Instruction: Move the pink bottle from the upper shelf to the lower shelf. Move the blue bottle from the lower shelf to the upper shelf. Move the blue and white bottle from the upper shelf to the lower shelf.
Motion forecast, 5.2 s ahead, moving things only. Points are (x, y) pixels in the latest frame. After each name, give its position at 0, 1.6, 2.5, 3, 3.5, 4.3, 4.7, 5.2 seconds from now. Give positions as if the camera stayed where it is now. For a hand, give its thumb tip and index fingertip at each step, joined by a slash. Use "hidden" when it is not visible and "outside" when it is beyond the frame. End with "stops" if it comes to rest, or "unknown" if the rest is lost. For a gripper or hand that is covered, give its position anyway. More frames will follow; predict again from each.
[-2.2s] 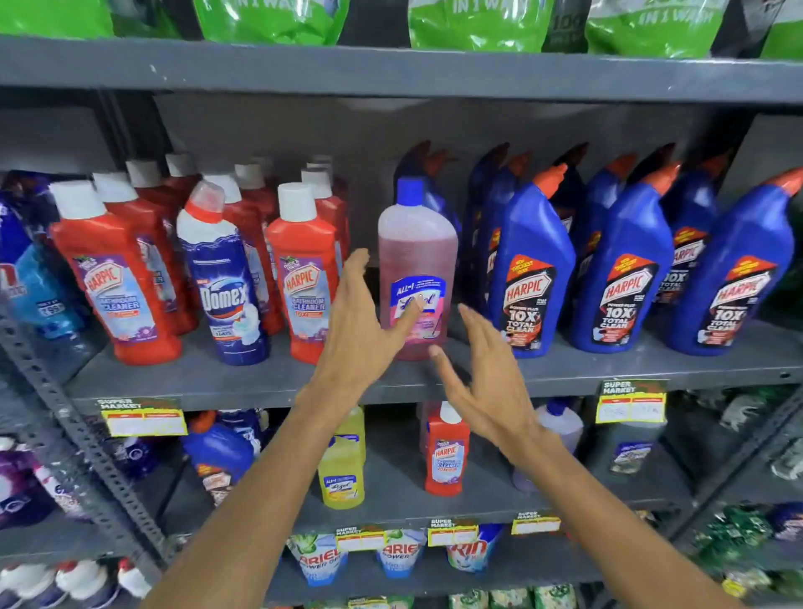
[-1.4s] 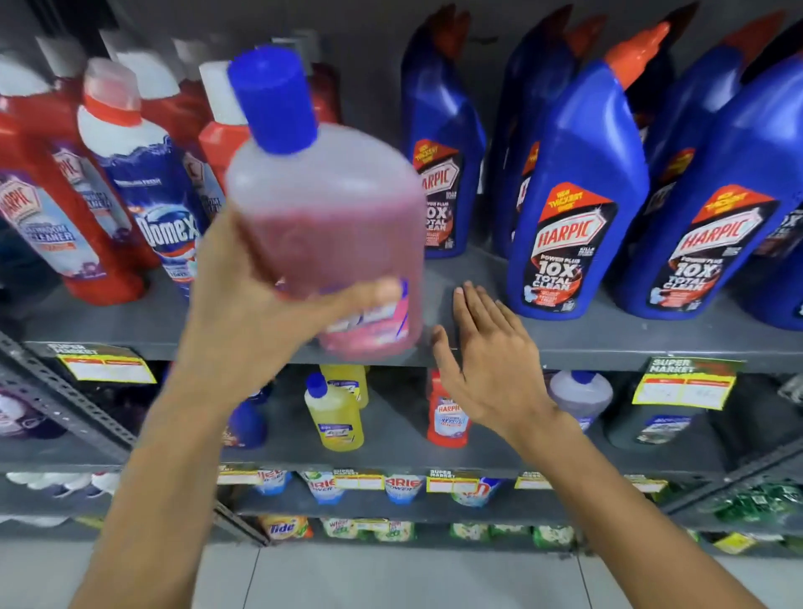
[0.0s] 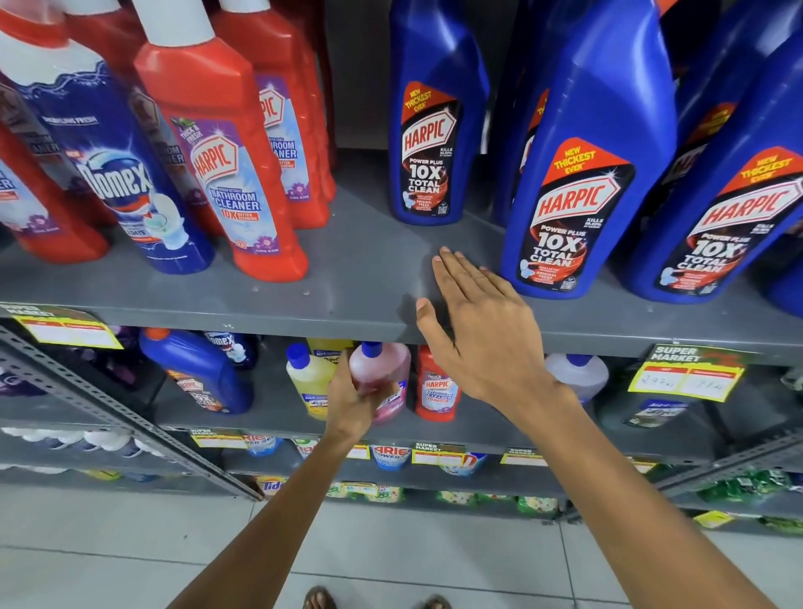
blue Harpic bottle with orange cap: (198, 370) (200, 371) (254, 286) (335, 158) (424, 150) (429, 183) stops
blue and white Domex bottle: (107, 157) (107, 157) (107, 157) (107, 157) (107, 157) (107, 157) (129, 154) (12, 342)
left hand: (394, 389)/(361, 355) (196, 406)/(196, 380) unknown
right hand: (430, 300)/(449, 257) (245, 412)/(275, 383) unknown

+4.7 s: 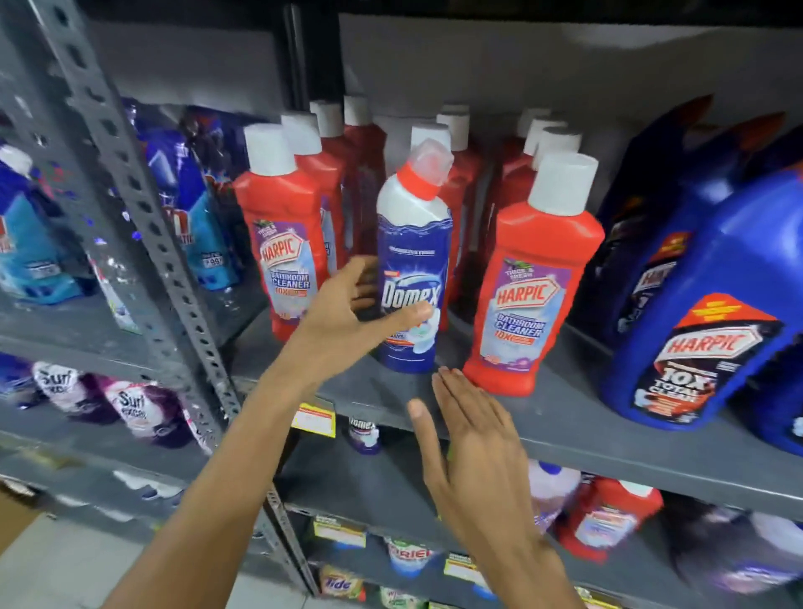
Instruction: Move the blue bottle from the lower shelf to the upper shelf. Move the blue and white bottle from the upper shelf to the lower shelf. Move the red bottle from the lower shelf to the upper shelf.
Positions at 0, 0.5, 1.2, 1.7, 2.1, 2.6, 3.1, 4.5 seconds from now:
blue and white Domex bottle: (412, 270) (287, 430) (348, 462) stops
red Harpic bottle with white cap: (607, 517) (607, 517) (607, 517) (607, 517) (607, 517) (607, 517) (607, 517) (585, 555)
left hand: (417, 315)/(398, 275) (316, 496)/(315, 465) (346, 493)/(341, 467) (345, 491)/(344, 464) (348, 491)/(348, 461) (342, 538)/(328, 503) outside outside/(592, 561)
right hand: (419, 409)/(440, 377) (423, 405)/(445, 375) (425, 400)/(444, 373) (425, 400)/(444, 374) (424, 401)/(442, 375) (444, 466)/(446, 425) outside (644, 605)/(642, 559)

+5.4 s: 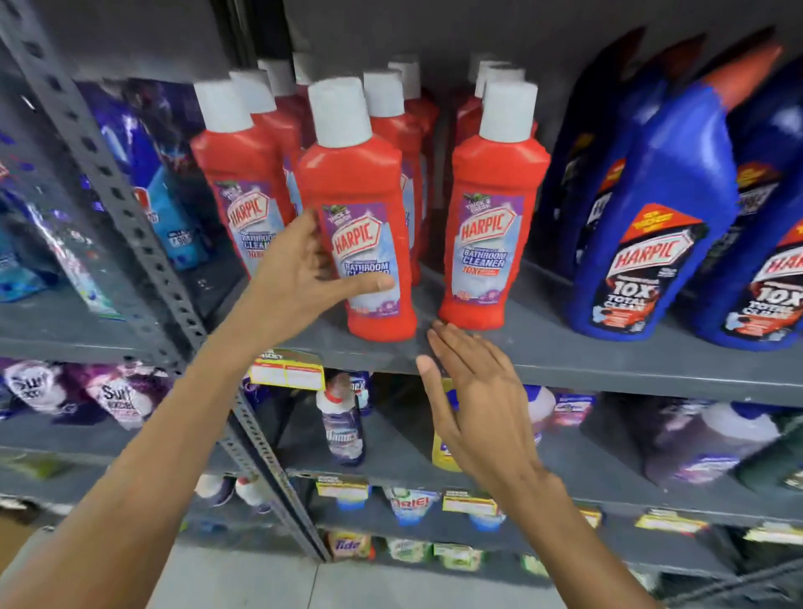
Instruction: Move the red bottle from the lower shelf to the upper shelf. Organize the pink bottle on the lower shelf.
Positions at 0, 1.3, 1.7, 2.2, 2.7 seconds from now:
pink bottle with blue cap: (540, 409) (540, 409) (540, 409) (530, 431) (545, 440)
left hand: (388, 285)/(362, 221) (381, 300)/(343, 223) (471, 522)/(450, 495) (554, 458)/(511, 429) (544, 459)/(517, 443)
right hand: (430, 360)/(437, 333) (418, 368)/(435, 333) (576, 507)/(577, 471) (604, 498)/(615, 465) (607, 486)/(615, 456)

